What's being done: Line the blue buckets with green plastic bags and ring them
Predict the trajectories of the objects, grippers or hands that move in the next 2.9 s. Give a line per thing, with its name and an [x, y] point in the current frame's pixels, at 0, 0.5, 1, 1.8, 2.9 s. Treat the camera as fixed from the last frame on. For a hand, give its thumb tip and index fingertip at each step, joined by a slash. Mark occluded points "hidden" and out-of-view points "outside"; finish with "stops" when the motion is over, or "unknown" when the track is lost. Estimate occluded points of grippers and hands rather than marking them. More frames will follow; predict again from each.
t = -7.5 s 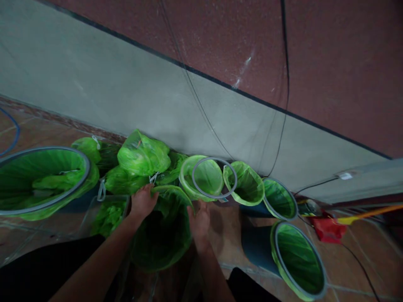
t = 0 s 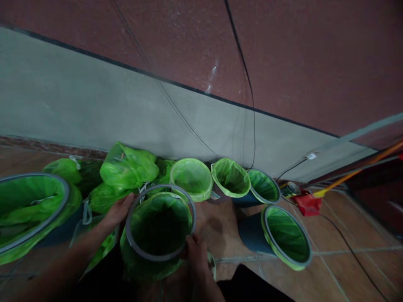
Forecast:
gray plastic bucket ring: [161, 222] [158, 232] [158, 235] [159, 235] [159, 242]
left hand: [136, 193]/[141, 200] [136, 211]/[136, 212] [134, 216]/[133, 222] [134, 218]/[131, 223] [140, 207]/[140, 201]

